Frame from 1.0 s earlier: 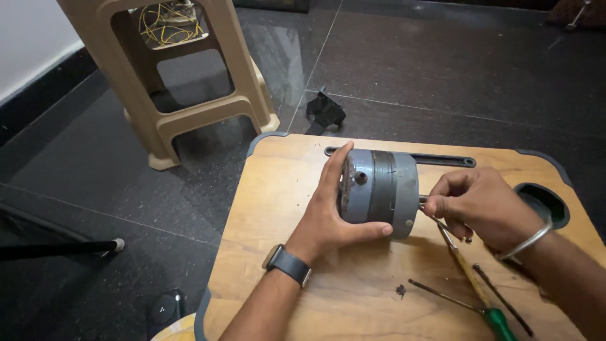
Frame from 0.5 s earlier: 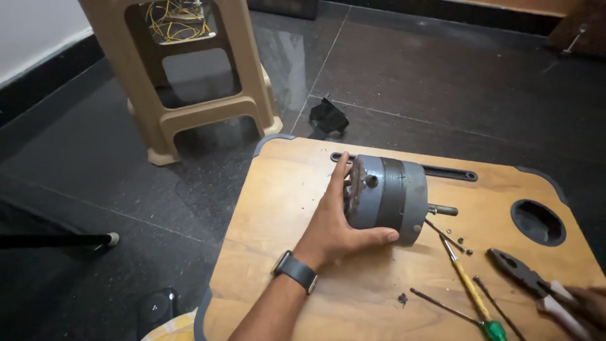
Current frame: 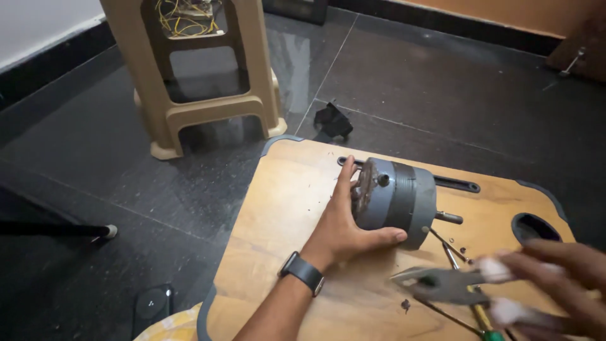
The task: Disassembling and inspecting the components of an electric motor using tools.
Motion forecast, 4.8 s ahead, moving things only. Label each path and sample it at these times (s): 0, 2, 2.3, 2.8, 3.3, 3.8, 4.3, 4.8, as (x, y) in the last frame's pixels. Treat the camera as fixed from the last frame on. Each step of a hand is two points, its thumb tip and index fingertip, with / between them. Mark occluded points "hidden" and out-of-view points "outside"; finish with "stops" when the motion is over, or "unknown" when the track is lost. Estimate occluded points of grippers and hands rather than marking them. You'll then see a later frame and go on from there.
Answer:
grey-blue electric motor: (394, 203) (398, 194) (395, 194) (415, 178) (418, 181) (403, 180) (389, 185) (398, 186)
pliers with pale pink handles: hidden (542, 285) (527, 281) stops
left hand: (399, 238)/(347, 157) (422, 228)/(343, 161) (426, 223)/(338, 167) (449, 211)/(375, 145) (451, 213)/(384, 145) (430, 209)/(359, 146) (410, 207)/(346, 151) (418, 214)/(351, 151)

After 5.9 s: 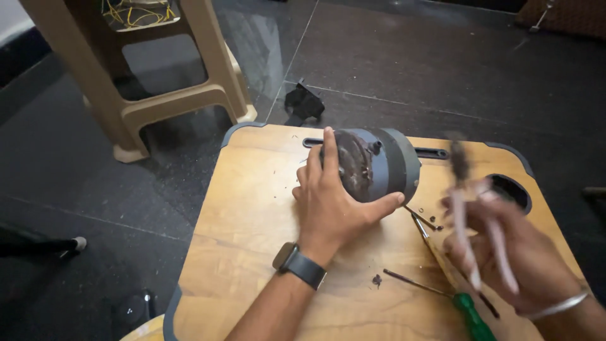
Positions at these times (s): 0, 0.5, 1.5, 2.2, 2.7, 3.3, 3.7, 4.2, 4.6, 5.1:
grey-blue electric motor: (374, 168) (370, 168) (368, 182) (365, 177) (372, 202) stops
pliers with pale pink handles: (468, 197) (459, 201) hidden (515, 265) stops
long thin metal bolt: (419, 217) (419, 217) (419, 217) (419, 217) (419, 217) (419, 217) (419, 217) (417, 218) (456, 197) (457, 205)
left hand: (401, 201)/(325, 129) (395, 199)/(319, 132) (349, 158)/(334, 166) (359, 137)/(351, 154) (365, 184)/(338, 167) (387, 173)/(365, 150) (383, 170)/(367, 150) (379, 178)/(362, 150) (388, 205)/(339, 154) (381, 236)/(338, 156)
right hand: (488, 194)/(447, 206) (480, 201)/(449, 219) (457, 193)/(446, 183) (383, 156)/(386, 171) (397, 218)/(404, 184) (470, 263)/(469, 248) (437, 238)/(436, 225) (434, 232)/(435, 222) (478, 212)/(483, 214) (504, 209)/(492, 204)

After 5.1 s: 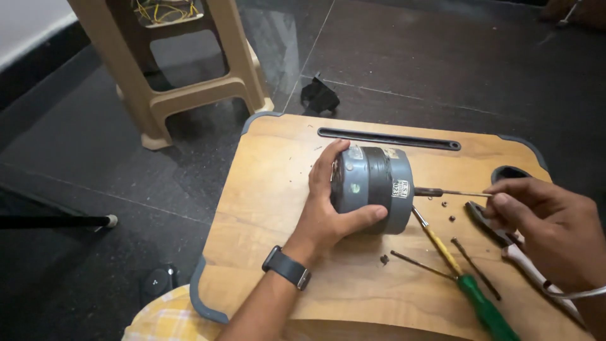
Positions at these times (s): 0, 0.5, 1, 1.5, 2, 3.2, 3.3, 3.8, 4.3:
grey-blue electric motor: (373, 189) (383, 178) (381, 186) stops
long thin metal bolt: (454, 192) (470, 186) (454, 189) (457, 184) (445, 182) (446, 178) (445, 181) (442, 185) (444, 186)
left hand: (382, 216)/(345, 146) (404, 199)/(357, 129) (396, 210)/(360, 137) (388, 215)/(359, 136) (386, 215)/(357, 135) (390, 214)/(355, 134) (390, 215)/(356, 135) stops
right hand: (500, 198)/(491, 194) (513, 193)/(504, 192) (496, 193)/(488, 190) (502, 187)/(494, 185) (475, 182)/(468, 182) (478, 167)/(489, 200) (478, 167)/(493, 199) (468, 190)/(464, 185) (480, 176)/(475, 211)

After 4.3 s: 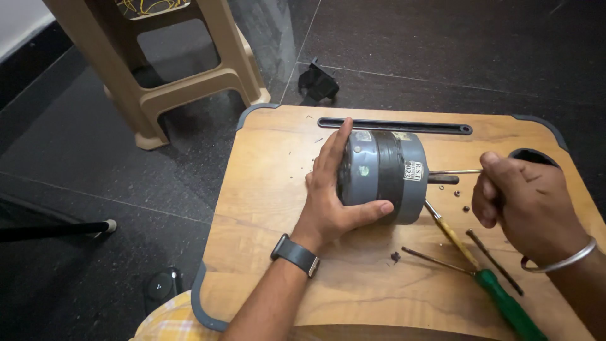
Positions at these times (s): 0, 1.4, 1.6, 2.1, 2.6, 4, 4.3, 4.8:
long thin metal bolt: (454, 172) (443, 169) (440, 169) (446, 165) (451, 171) (440, 174) stops
left hand: (390, 211)/(349, 121) (382, 204)/(346, 116) stops
right hand: (493, 158)/(488, 197) (455, 175)/(454, 167) (451, 174)/(452, 168) (454, 174)/(450, 136) (467, 188)/(477, 152) (463, 163)/(460, 189) (457, 160)/(476, 191) (473, 166)/(469, 168)

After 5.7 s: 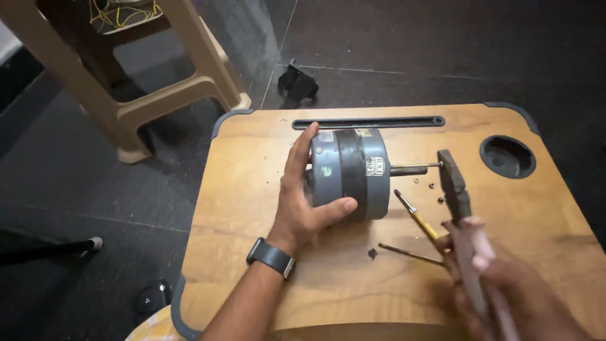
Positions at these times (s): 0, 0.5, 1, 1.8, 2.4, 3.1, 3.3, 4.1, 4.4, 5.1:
pliers with pale pink handles: (466, 225) (494, 214) (461, 211) (432, 221) (509, 192) hidden hidden (499, 204) (499, 204) (441, 204)
long thin metal bolt: (415, 166) (414, 160) (414, 160) (400, 158) (398, 157) (404, 162) (402, 164) (396, 166) (396, 166) hidden
left hand: (355, 204)/(318, 122) (358, 204)/(321, 125) (358, 201)/(320, 125) (360, 202)/(316, 125) (365, 210)/(308, 123) (364, 213)/(310, 121) (363, 213)/(310, 122) (358, 211)/(313, 123) (362, 216)/(314, 127) (364, 215)/(317, 125)
right hand: (474, 260)/(456, 246) (496, 240)/(456, 225) (465, 244)/(442, 233) (441, 257)/(419, 241) (511, 222)/(516, 202) (417, 154)/(426, 180) (410, 149)/(426, 171) (425, 198)/(420, 157) (498, 216)/(516, 180) (462, 231)/(441, 226)

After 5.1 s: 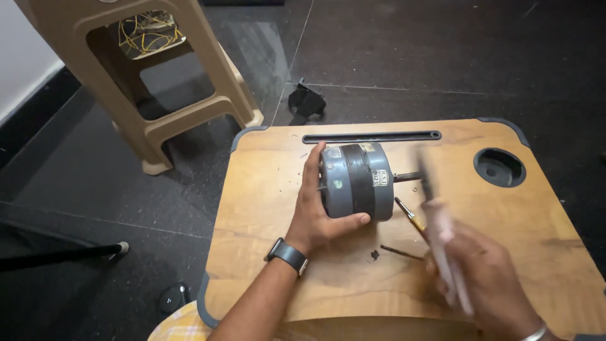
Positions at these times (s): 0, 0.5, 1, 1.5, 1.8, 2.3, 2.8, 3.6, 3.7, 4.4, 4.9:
grey-blue electric motor: (356, 182) (355, 181) (355, 180) (352, 182) (370, 194) (367, 205) (349, 164) (370, 174) (370, 174) (367, 174) (360, 177)
pliers with pale pink handles: (435, 210) (431, 219) (435, 220) (497, 217) (503, 213) stops
left hand: (365, 220)/(322, 141) (365, 220)/(320, 142) (365, 219)/(321, 142) (361, 221)/(321, 140) (330, 162)/(333, 153) (360, 161)/(343, 183) (356, 146)/(321, 123) (382, 219)/(335, 140) (382, 219)/(331, 140) (370, 222)/(328, 132) (362, 218)/(376, 137)
right hand: (455, 234)/(436, 230) (437, 250)/(423, 241) (451, 253)/(442, 242) (498, 241)/(514, 210) (430, 187)/(443, 172) (405, 186)/(388, 190) (382, 181)/(376, 158) (418, 177)/(395, 161) (418, 176)/(394, 162) (413, 187)/(398, 177) (410, 231)/(420, 212)

